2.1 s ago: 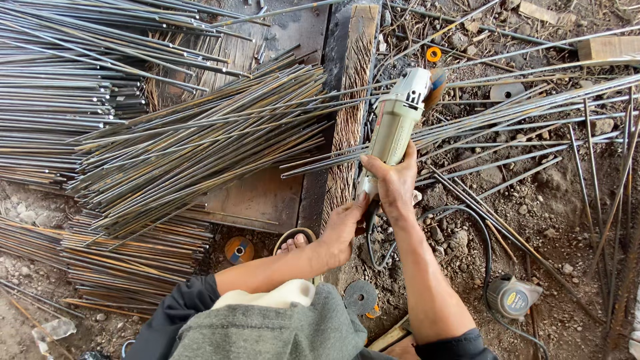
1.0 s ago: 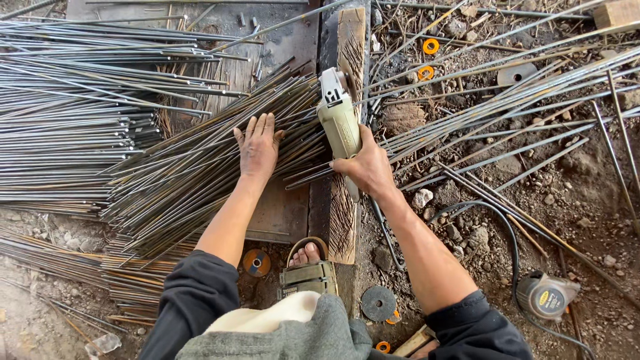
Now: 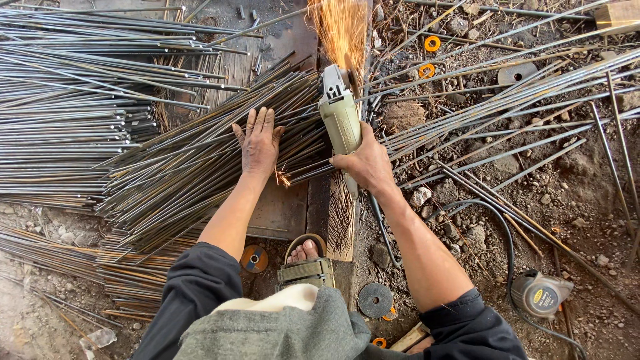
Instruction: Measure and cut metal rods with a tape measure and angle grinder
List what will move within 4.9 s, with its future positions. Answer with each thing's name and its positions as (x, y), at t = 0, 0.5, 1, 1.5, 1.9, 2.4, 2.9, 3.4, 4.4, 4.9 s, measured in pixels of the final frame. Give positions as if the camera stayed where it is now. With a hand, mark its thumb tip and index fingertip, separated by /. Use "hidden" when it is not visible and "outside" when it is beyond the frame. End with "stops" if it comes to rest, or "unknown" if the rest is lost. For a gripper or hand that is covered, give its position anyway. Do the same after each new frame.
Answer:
pale green angle grinder: (340, 117) (340, 118) (341, 120) (340, 120) (342, 123) (344, 127) (345, 131) (344, 131) (344, 133) (388, 127)
bunch of long thin metal rods: (470, 68) (471, 68) (469, 69) (469, 69) (469, 69) (475, 69) (477, 70) (478, 69) (475, 69) (493, 58)
left hand: (283, 127)/(271, 111) (284, 128)/(272, 111) (284, 128)/(272, 111) (284, 128)/(272, 112) (283, 128)/(272, 112) (283, 128)/(272, 112) (283, 127)/(273, 112) (284, 128)/(273, 113) (283, 132)/(274, 121) (278, 136)/(266, 133)
right hand: (331, 161)/(356, 125) (333, 160)/(356, 124) (334, 164)/(357, 126) (334, 162)/(356, 127) (333, 165)/(356, 129) (336, 171)/(359, 135) (340, 172)/(363, 138) (337, 174)/(360, 139) (339, 176)/(362, 140) (363, 168)/(392, 137)

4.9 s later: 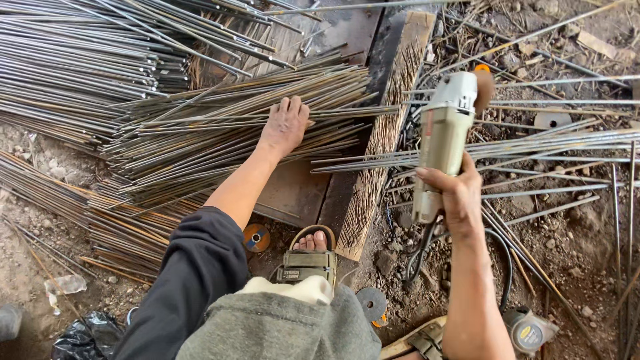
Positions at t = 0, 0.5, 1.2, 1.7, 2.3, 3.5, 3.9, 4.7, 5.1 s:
pale green angle grinder: (443, 140) (453, 137) (458, 142) (473, 161) (549, 202) (555, 224) (553, 236) (566, 237) (566, 237)
grey tape measure with yellow blade: (528, 332) (528, 332) (528, 332) (528, 332) (528, 332) (528, 332) (528, 332) (513, 320) (492, 275)
short rusty metal rod: hidden hidden hidden hidden hidden (285, 158) (262, 166) (225, 68) (362, 106)
bunch of short metal rod pieces: (270, 119) (236, 90) hidden hidden hidden hidden hidden hidden hidden
left hand: (313, 122)/(302, 116) (278, 98)/(265, 100) (412, 218)/(403, 208) (414, 221)/(413, 222) (364, 189)/(357, 184) (262, 166)/(258, 165) (260, 167)/(253, 168) outside (367, 112)/(387, 136)
right hand: (411, 173)/(439, 151) (424, 160)/(451, 146) (410, 167)/(446, 149) (430, 173)/(464, 162) (496, 209)/(541, 217) (520, 239)/(579, 247) (581, 216)/(630, 242) (496, 313)/(535, 315) unknown

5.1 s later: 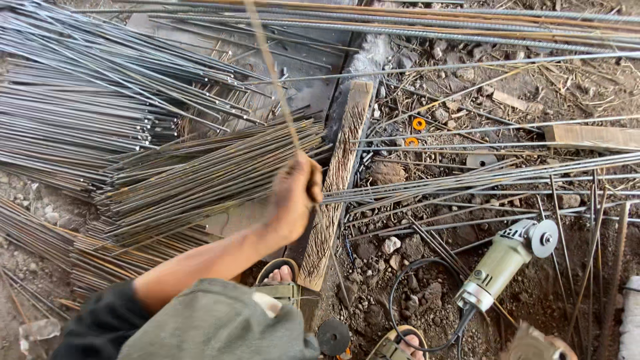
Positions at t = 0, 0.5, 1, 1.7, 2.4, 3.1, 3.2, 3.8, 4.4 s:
grey tape measure with yellow blade: (437, 298) (379, 210) (450, 242) (374, 217) (421, 239) (417, 254) (419, 254) (508, 277) outside
short rusty metal rod: (297, 150) (341, 192) (264, 164) (292, 168) (255, 174) (251, 169) (249, 169) (283, 108) (381, 154)
left hand: (301, 154)/(318, 172) (361, 182)/(367, 192) (272, 153)/(270, 156) (294, 160)/(301, 159) (236, 153)/(240, 153) (231, 151)/(238, 149) (225, 150)/(234, 149) (291, 61)/(299, 76) (379, 159)/(369, 169)

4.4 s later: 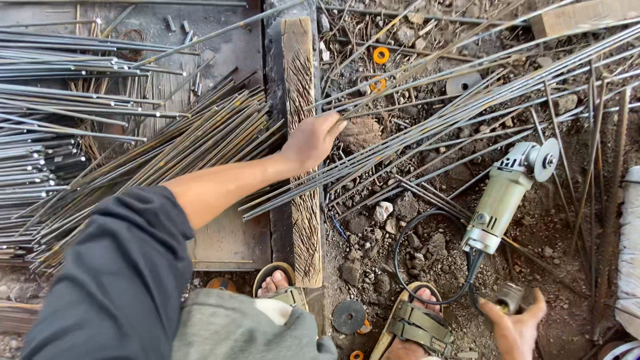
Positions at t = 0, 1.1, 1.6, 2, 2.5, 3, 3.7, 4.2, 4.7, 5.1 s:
pale green angle grinder: (503, 197) (503, 197) (503, 197) (503, 197) (503, 197) (503, 197) (506, 197) (509, 197) (509, 198) (517, 202)
grey tape measure with yellow blade: (508, 299) (489, 304) stops
bunch of long thin metal rods: (430, 76) (418, 70) (419, 65) (424, 73) (425, 60) (346, 102) (341, 119) (342, 119) (344, 118) (332, 125)
left hand: (345, 125)/(336, 140) (430, 68)/(436, 58) (432, 65)/(434, 58) (420, 65)/(439, 61) (419, 51)/(418, 84) (218, 149)/(197, 155) (179, 187)/(161, 191) (176, 188)/(158, 191) (168, 192)/(150, 196) (171, 190)/(154, 196)

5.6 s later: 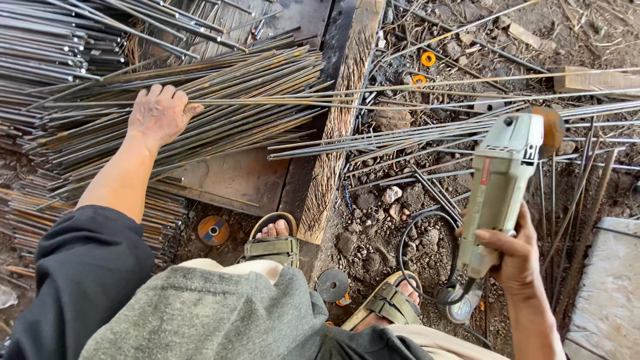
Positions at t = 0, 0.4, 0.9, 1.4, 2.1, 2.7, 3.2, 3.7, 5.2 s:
pale green angle grinder: (497, 190) (494, 184) (478, 61) (412, 109) (344, 112) (347, 111) (347, 115) (348, 115) (348, 120)
bunch of long thin metal rods: (375, 98) (373, 95) (365, 90) (365, 90) (397, 92) (397, 90) (395, 88) (401, 92) (407, 96)
left hand: (200, 106)/(178, 105) (200, 105)/(177, 102) (400, 178)/(419, 165) (361, 176)/(359, 189) (284, 109)/(275, 101) (279, 106)/(275, 101) stops
right hand: (478, 237)/(494, 189) (475, 236)/(490, 184) (429, 99)/(478, 48) (365, 136)/(421, 109) (327, 153)/(362, 117) (331, 148)/(363, 114) (332, 152)/(364, 118) (336, 153)/(362, 118) (330, 157)/(359, 125)

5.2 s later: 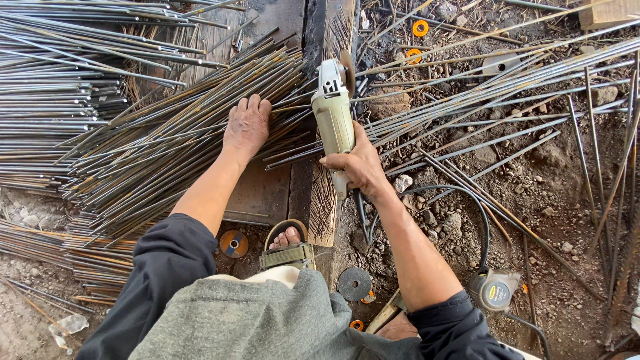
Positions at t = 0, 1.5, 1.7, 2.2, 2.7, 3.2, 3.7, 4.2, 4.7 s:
pale green angle grinder: (334, 119) (332, 134) (331, 133) (331, 136) (333, 144) (380, 108) (387, 100) (380, 93) (397, 100)
bunch of long thin metal rods: (380, 86) (373, 84) (372, 83) (368, 82) (378, 76) (350, 76) stops
bunch of short metal rod pieces: hidden hidden hidden hidden (218, 127) (196, 116) (192, 122) (192, 134) (201, 130)
left hand: (264, 114)/(264, 112) (265, 113)/(265, 110) (266, 113)/(265, 110) (266, 113)/(265, 110) (266, 113)/(266, 107) (242, 95)/(234, 98) (239, 103)/(234, 96) (259, 104)/(241, 85) (250, 122)/(240, 113)
right hand: (315, 163)/(345, 122) (312, 172)/(345, 132) (309, 175)/(344, 132) (308, 176)/(343, 132) (310, 185)/(344, 142) (351, 157)/(388, 106) (362, 146)/(394, 101) (353, 150)/(385, 91) (365, 139)/(402, 101)

